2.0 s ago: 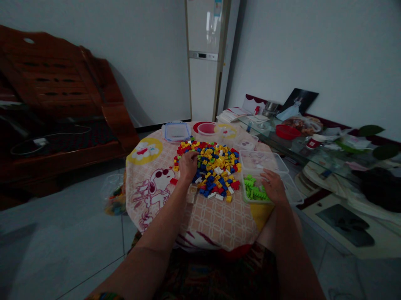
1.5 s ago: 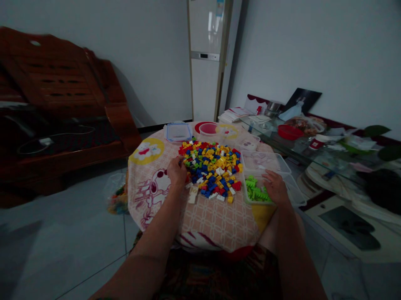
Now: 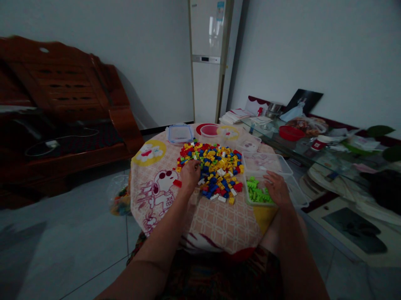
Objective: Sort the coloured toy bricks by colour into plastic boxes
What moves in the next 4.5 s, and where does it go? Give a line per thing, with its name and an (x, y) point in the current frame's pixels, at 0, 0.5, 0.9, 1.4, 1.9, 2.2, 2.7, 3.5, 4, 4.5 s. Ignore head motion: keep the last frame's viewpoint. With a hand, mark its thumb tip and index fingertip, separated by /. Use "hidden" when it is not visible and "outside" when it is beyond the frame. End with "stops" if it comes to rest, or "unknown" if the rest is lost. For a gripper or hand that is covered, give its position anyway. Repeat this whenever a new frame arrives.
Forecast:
light green toy brick: hidden (194, 170) (192, 168) (238, 180) hidden hidden hidden hidden hidden hidden
light green toy brick: hidden hidden hidden hidden hidden hidden (193, 161) (234, 172) hidden hidden
left hand: (202, 168)/(204, 163) (195, 172)/(196, 170) (194, 169)/(194, 166) (236, 184)/(241, 181) (215, 167)/(218, 162) (193, 164)/(194, 161) (195, 160)/(194, 158) (233, 177)/(235, 175) (216, 167)/(220, 165) (200, 161)/(203, 157)

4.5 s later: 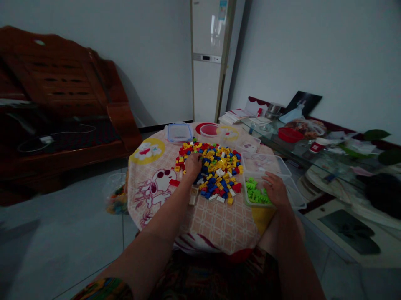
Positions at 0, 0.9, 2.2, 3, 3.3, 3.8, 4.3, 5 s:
light green toy brick: (199, 156) (247, 182) hidden hidden hidden hidden hidden hidden
left hand: (199, 161)/(202, 156) (244, 186)/(250, 180) (211, 170)/(211, 168) (194, 167)/(196, 164) (194, 169)/(196, 167) (194, 169)/(197, 167) stops

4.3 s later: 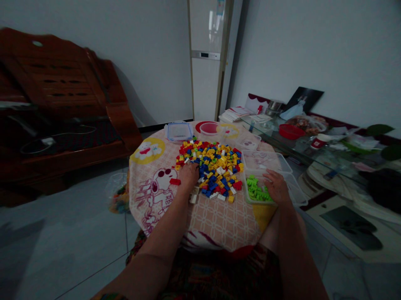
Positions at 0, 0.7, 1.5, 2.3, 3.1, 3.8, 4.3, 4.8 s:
light green toy brick: hidden hidden (199, 161) (255, 181) hidden hidden hidden hidden
left hand: (197, 168)/(198, 167) (196, 170)/(197, 168) (199, 164)/(201, 162) (255, 182)/(256, 181) (198, 168)/(201, 165) (204, 168)/(202, 168) (199, 169)/(200, 166) (200, 170)/(200, 166)

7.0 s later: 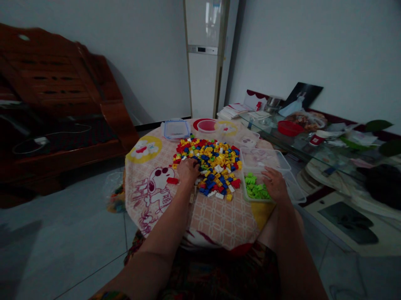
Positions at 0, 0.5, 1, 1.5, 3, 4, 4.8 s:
light green toy brick: hidden hidden hidden hidden (202, 166) (247, 178) hidden
left hand: (196, 165)/(196, 162) (196, 165)/(196, 165) (199, 166)/(198, 166) (207, 165)/(209, 162) (201, 168)/(202, 166) (243, 184)/(249, 180) (206, 170)/(205, 169)

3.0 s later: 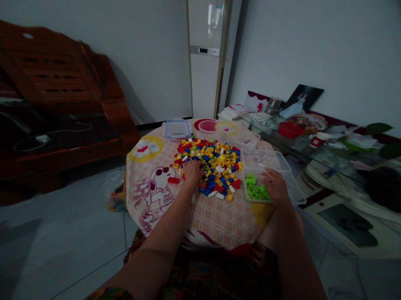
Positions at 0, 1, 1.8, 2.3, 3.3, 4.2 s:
light green toy brick: (202, 167) (247, 178) hidden hidden hidden hidden
left hand: (202, 168)/(203, 166) (244, 184)/(249, 181) (207, 170)/(206, 169) (204, 163)/(206, 161) (219, 170)/(221, 168) (198, 167)/(200, 165)

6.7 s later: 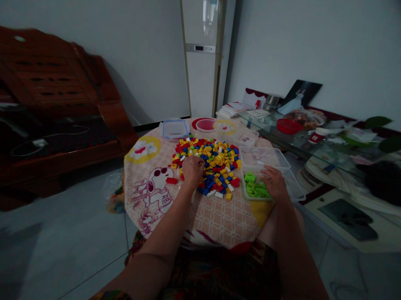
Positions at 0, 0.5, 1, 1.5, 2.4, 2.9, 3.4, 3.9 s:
light green toy brick: hidden hidden hidden hidden (195, 155) (224, 163) hidden hidden
left hand: (201, 163)/(202, 163) (211, 171)/(208, 172) (218, 166)/(218, 167) (236, 174)/(239, 169) (196, 157)/(197, 155) (223, 165)/(225, 166) (232, 170)/(235, 169) (196, 161)/(199, 157)

